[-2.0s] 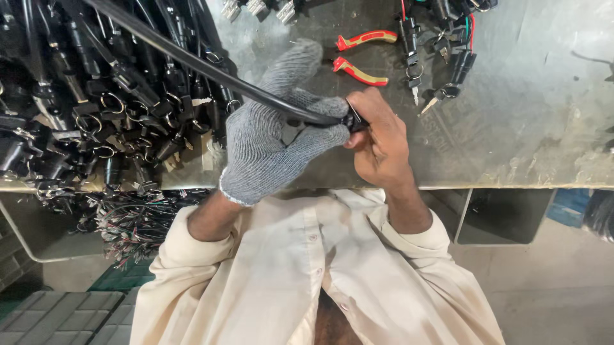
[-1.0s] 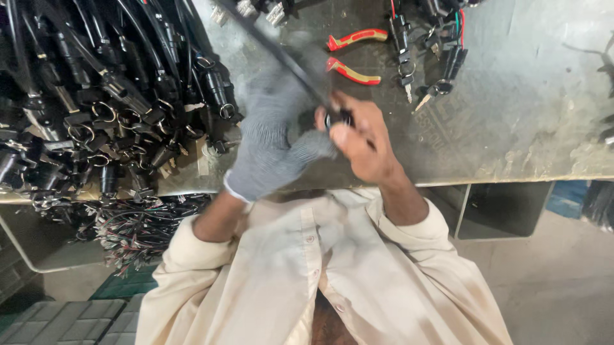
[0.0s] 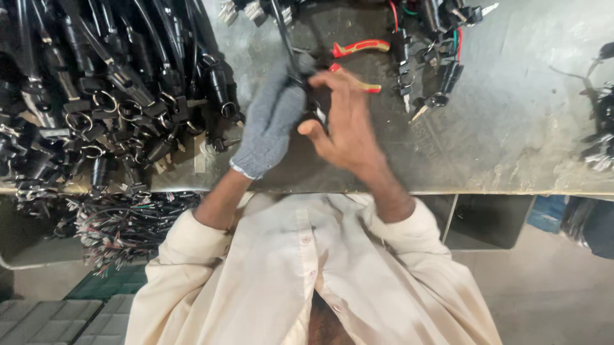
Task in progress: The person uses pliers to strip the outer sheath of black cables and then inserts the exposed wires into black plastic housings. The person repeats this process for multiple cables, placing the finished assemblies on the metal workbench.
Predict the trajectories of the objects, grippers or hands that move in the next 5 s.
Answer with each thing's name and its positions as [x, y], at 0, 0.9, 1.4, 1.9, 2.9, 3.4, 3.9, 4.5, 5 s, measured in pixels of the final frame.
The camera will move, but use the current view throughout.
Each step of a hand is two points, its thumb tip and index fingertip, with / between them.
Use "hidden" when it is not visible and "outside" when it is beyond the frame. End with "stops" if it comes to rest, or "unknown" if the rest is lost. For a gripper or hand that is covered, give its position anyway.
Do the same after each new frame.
red and yellow pliers: [345, 61] [361, 126] [353, 136] [359, 142] [339, 130] [362, 63] stops
black key switch with cable: [293, 65] [345, 116] [339, 121] [344, 120] [331, 109] hidden hidden hidden hidden
black key switch with cable: hidden hidden hidden hidden hidden hidden hidden [387, 147] [406, 96]
left hand: [300, 93]/[300, 59] [310, 150]/[313, 128] [332, 152]/[328, 107] [317, 150]/[326, 105] [316, 140]/[312, 101] [198, 112]/[107, 36] [385, 70]/outside [343, 119]/[364, 112] [397, 132]/[396, 99]
right hand: [304, 116]/[325, 72] [347, 130]/[355, 108] [337, 145]/[351, 125] [341, 141]/[360, 131] [323, 129]/[340, 115] unknown

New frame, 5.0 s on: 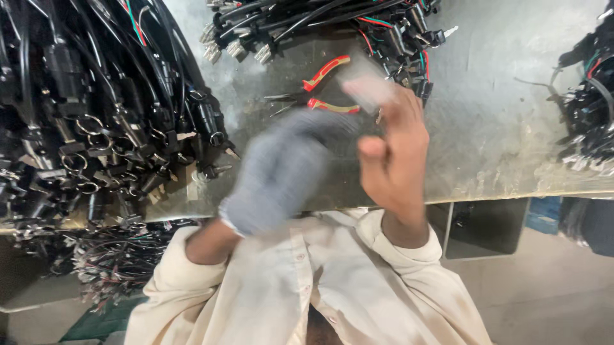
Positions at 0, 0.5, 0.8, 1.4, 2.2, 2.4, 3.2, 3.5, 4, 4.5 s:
red and yellow pliers: [317, 93] [317, 93] [317, 93] [317, 93] [317, 93] [317, 93] [317, 93] [317, 93] [313, 94] [324, 140]
black key switch with cable: [338, 125] [386, 198] [291, 107] [248, 151] [275, 127] [282, 124] [274, 180] [305, 111] [285, 108] [304, 129]
left hand: [332, 156]/[331, 127] [354, 223]/[349, 195] [274, 144]/[300, 129] [304, 159]/[290, 128] [308, 154]/[271, 106] [305, 156]/[266, 104] [313, 211]/[319, 189] [308, 146]/[316, 132] [273, 137]/[280, 120] [273, 146]/[280, 121]
right hand: [361, 158]/[354, 131] [577, 168]/[504, 173] [349, 118]/[345, 83] [324, 149]/[318, 120] [318, 160]/[314, 132] [314, 155]/[305, 135] [327, 200]/[303, 171] [315, 145]/[312, 127] [301, 118]/[317, 78] [318, 149]/[313, 125]

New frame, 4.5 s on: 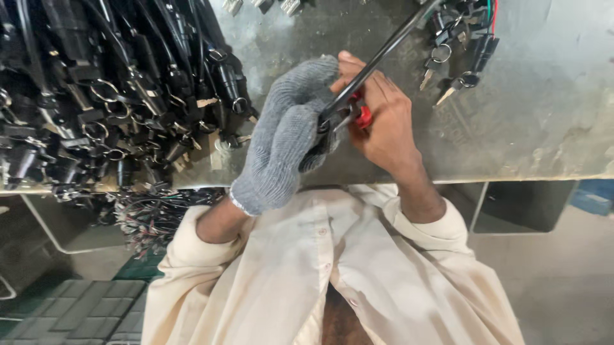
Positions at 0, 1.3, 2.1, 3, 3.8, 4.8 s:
red and yellow pliers: [361, 109] [360, 135] [367, 130] [358, 140] [342, 121] [356, 66]
black key switch with cable: [341, 99] [344, 118] [344, 116] [349, 116] [335, 96] hidden
left hand: [304, 120]/[312, 89] [339, 153]/[321, 96] [342, 155]/[320, 100] [317, 145]/[325, 101] [333, 128]/[320, 70] [385, 88]/[361, 34]
right hand: [352, 119]/[348, 92] [350, 136]/[359, 119] [351, 134]/[362, 118] [345, 141]/[359, 132] [340, 124]/[346, 106] outside

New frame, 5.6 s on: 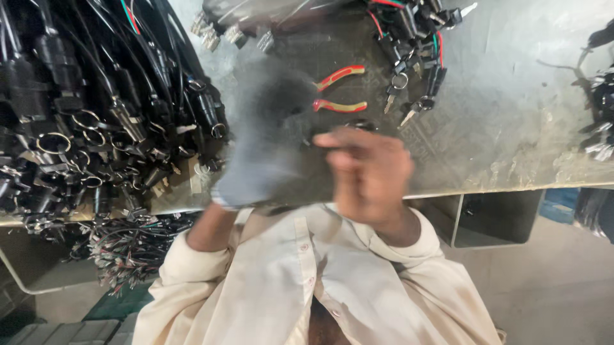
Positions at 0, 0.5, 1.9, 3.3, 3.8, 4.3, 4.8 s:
red and yellow pliers: [323, 95] [323, 95] [323, 95] [323, 95] [323, 95] [365, 112] [324, 140]
black key switch with cable: [321, 139] [331, 123] [253, 145] [275, 147] [272, 82] [312, 111] [309, 136]
left hand: [311, 143]/[304, 101] [365, 168]/[368, 165] [309, 149]/[285, 124] [315, 182]/[322, 167] [281, 110]/[279, 83] [283, 141]/[300, 118] [291, 176]/[288, 125]
right hand: [333, 160]/[332, 146] [383, 154]/[371, 146] [323, 145]/[315, 114] [326, 172]/[305, 153] [296, 138]/[316, 78] [322, 121]/[325, 113] [305, 138]/[323, 128]

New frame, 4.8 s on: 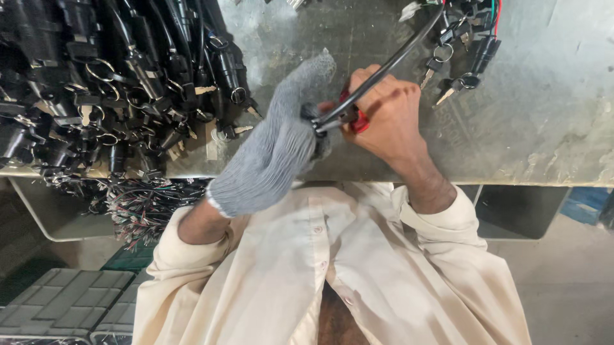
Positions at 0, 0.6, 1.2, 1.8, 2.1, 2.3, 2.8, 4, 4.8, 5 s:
red and yellow pliers: [355, 113] [361, 120] [356, 120] [341, 123] [340, 66] [344, 62] stops
black key switch with cable: [341, 106] [341, 106] [349, 92] [322, 109] [125, 88] hidden hidden hidden hidden hidden
black key switch with cable: hidden hidden hidden hidden hidden hidden outside [323, 78] [302, 110] [309, 56]
left hand: [316, 149]/[320, 91] [339, 145]/[323, 80] [330, 125]/[324, 58] [329, 131]/[319, 88] [174, 102]/[96, 28] [66, 54]/outside [356, 120]/[349, 48] [312, 105]/[332, 75] [340, 127]/[322, 104] [298, 74]/[310, 70]
right hand: [333, 110]/[354, 100] [344, 119]/[354, 103] [335, 129]/[351, 109] [327, 132]/[338, 107] [319, 83]/[353, 38] unknown

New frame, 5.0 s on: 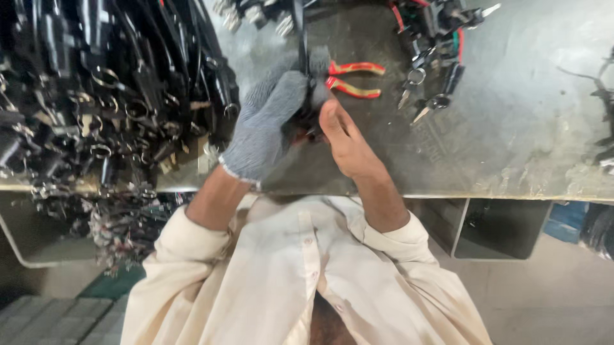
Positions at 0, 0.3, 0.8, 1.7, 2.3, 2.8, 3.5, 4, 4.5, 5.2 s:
red and yellow pliers: [340, 78] [340, 78] [340, 78] [340, 78] [340, 78] [340, 78] [340, 78] [330, 78] [365, 95] [337, 138]
black key switch with cable: [306, 75] [299, 118] [282, 124] [277, 99] [286, 98] [258, 169] [280, 79] [282, 94] [305, 113] [316, 133]
left hand: [297, 88]/[307, 85] [322, 114]/[313, 96] [318, 125]/[293, 73] [308, 125]/[289, 74] [321, 144]/[326, 106] [308, 176]/[314, 155] [278, 109]/[276, 75] [274, 116]/[279, 98] [283, 127]/[298, 100] [305, 165]/[294, 114]
right hand: [328, 93]/[307, 78] [346, 123]/[339, 101] [341, 129]/[337, 100] [311, 138]/[316, 113] [326, 134]/[321, 146] [318, 176]/[295, 154] [294, 152]/[304, 102] [344, 90]/[359, 65] [362, 103]/[356, 93] [322, 142]/[325, 124]

